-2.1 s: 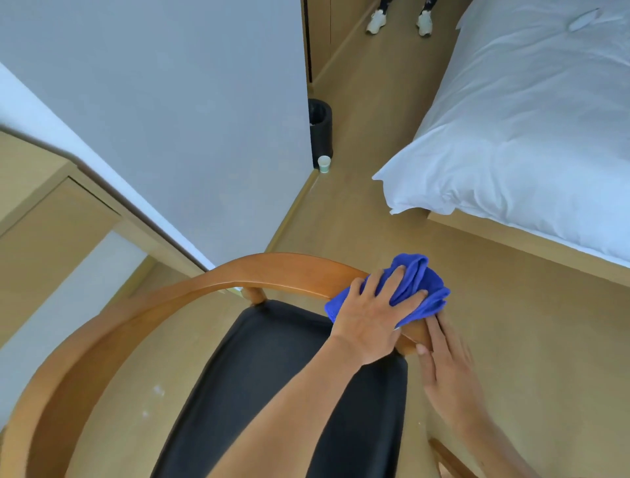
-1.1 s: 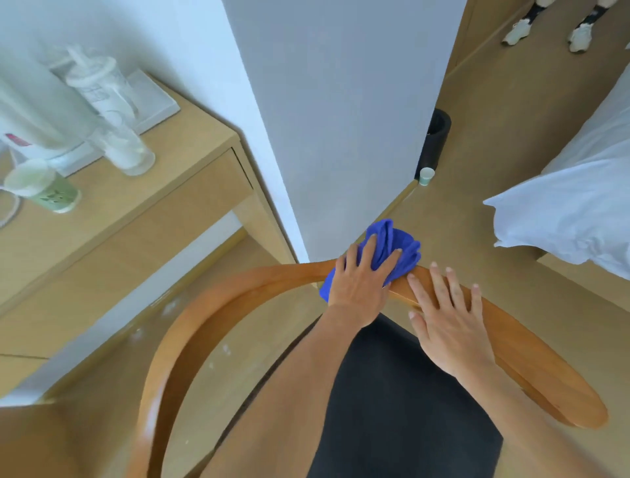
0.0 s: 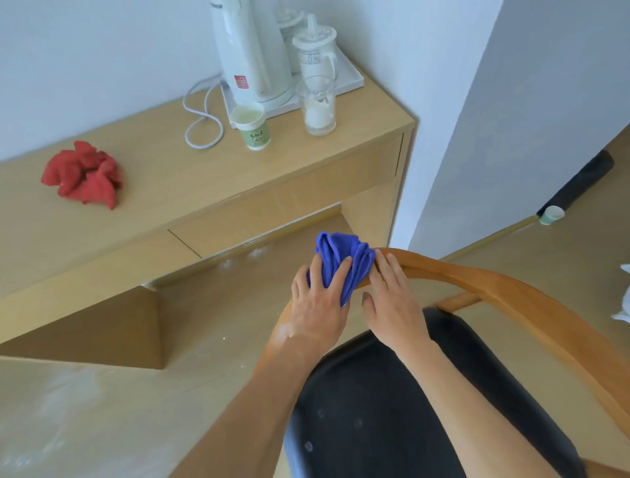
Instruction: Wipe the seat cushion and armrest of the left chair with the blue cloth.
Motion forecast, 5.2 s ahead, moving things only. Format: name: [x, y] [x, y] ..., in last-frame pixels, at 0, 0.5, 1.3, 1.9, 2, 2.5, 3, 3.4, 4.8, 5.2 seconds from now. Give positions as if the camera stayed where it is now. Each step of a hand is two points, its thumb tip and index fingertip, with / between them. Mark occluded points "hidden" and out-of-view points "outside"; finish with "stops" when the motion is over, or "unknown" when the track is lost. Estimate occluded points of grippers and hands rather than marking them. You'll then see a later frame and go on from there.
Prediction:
blue cloth: [341, 264] [275, 347] [256, 475] outside outside outside outside outside [419, 261] [476, 279]
left hand: [345, 290]/[342, 251] [281, 376]/[276, 340] outside/[258, 473] outside outside outside outside outside [418, 267]/[434, 257] [474, 289]/[489, 272]
right hand: [367, 292]/[366, 255] [363, 295]/[368, 255] [298, 376]/[286, 338] outside outside outside outside outside [332, 430]/[331, 417] [599, 414]/[622, 380]

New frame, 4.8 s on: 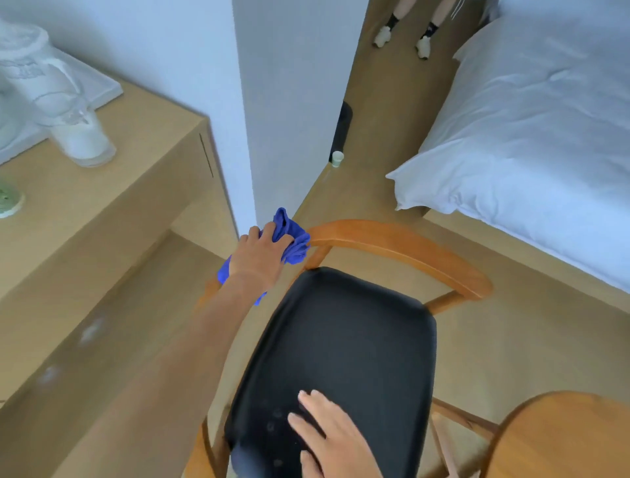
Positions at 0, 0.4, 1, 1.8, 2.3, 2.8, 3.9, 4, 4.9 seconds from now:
blue cloth: [276, 246] [321, 236] [452, 263] [341, 340] [334, 347] [275, 415] [366, 357] [338, 376] [366, 324]
left hand: [278, 252]/[285, 237] [323, 244]/[326, 226] [448, 273]/[461, 253] [346, 353]/[346, 328] [269, 377]/[277, 353] [249, 374]/[249, 356] [303, 425]/[293, 373] [303, 425]/[292, 372] [288, 421]/[279, 381]
right hand: [292, 439]/[284, 429] [420, 278]/[420, 250] [472, 297]/[465, 275] [405, 354]/[395, 334] [305, 368]/[331, 333] [286, 459]/[265, 423] [362, 382]/[362, 352] [340, 412]/[333, 378] [363, 348]/[362, 323]

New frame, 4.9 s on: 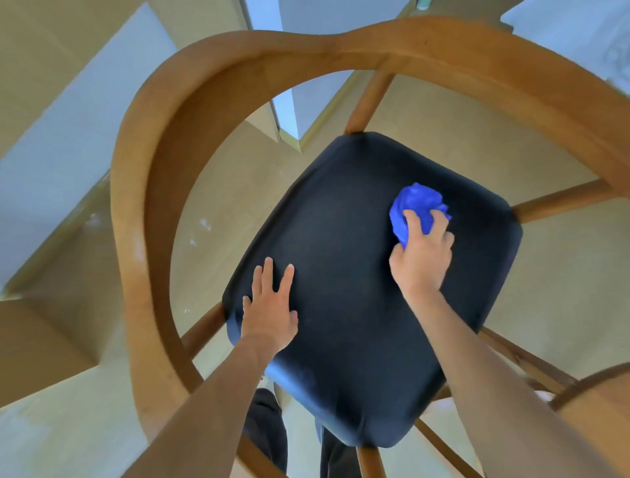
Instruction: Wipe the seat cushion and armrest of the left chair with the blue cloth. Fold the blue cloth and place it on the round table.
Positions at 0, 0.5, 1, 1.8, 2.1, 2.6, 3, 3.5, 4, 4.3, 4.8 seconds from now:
blue cloth: [417, 214] [273, 369] [415, 317] [465, 282] [381, 355] [324, 423] [429, 414] outside hidden hidden hidden
left hand: [292, 307]/[288, 261] [263, 279]/[264, 253] [324, 302]/[318, 269] [325, 312]/[319, 273] [325, 315]/[321, 275] [324, 312]/[323, 273] [329, 315]/[324, 273] outside unknown
right hand: [405, 244]/[412, 212] [297, 394]/[275, 387] [453, 339]/[423, 318] [457, 318]/[464, 281] [392, 395]/[378, 358] [342, 445]/[313, 444] [456, 426]/[430, 407] outside unknown

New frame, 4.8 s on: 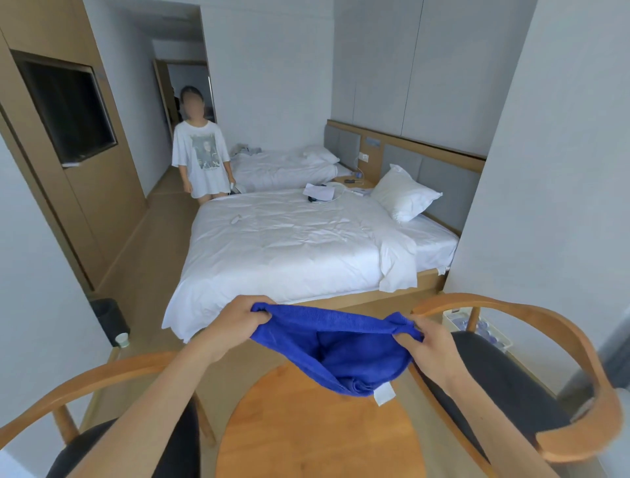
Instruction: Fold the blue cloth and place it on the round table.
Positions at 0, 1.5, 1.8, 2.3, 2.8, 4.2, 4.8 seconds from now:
blue cloth: [340, 347] [325, 349] [327, 379] [329, 338] [335, 351] [301, 346] [332, 358]
left hand: [264, 316]/[281, 318] [265, 303]/[266, 305] [317, 307]/[320, 311] [301, 304]/[303, 283] [313, 289]/[311, 290] [285, 254]/[285, 257] [295, 322]/[296, 316]
right hand: [400, 336]/[395, 336] [373, 296]/[386, 306] [336, 300]/[346, 308] [346, 300]/[332, 294] [383, 290]/[370, 284] [321, 345]/[314, 325] [346, 334]/[343, 316]

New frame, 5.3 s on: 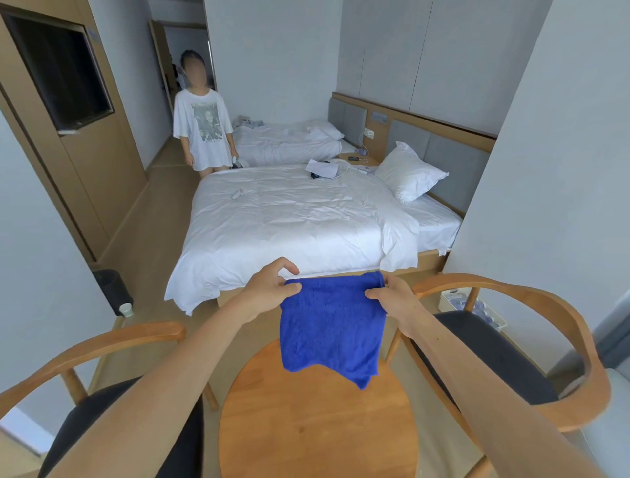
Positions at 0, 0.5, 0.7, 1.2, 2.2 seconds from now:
blue cloth: [332, 325] [332, 329] [335, 333] [332, 375] [315, 432]
left hand: [300, 284]/[299, 276] [297, 307]/[307, 280] [299, 303]/[307, 290] [299, 340]/[300, 342] [293, 433]/[287, 414]
right hand: [367, 294]/[364, 284] [366, 313]/[361, 283] [370, 305]/[362, 301] [360, 342]/[362, 346] [333, 426]/[336, 404]

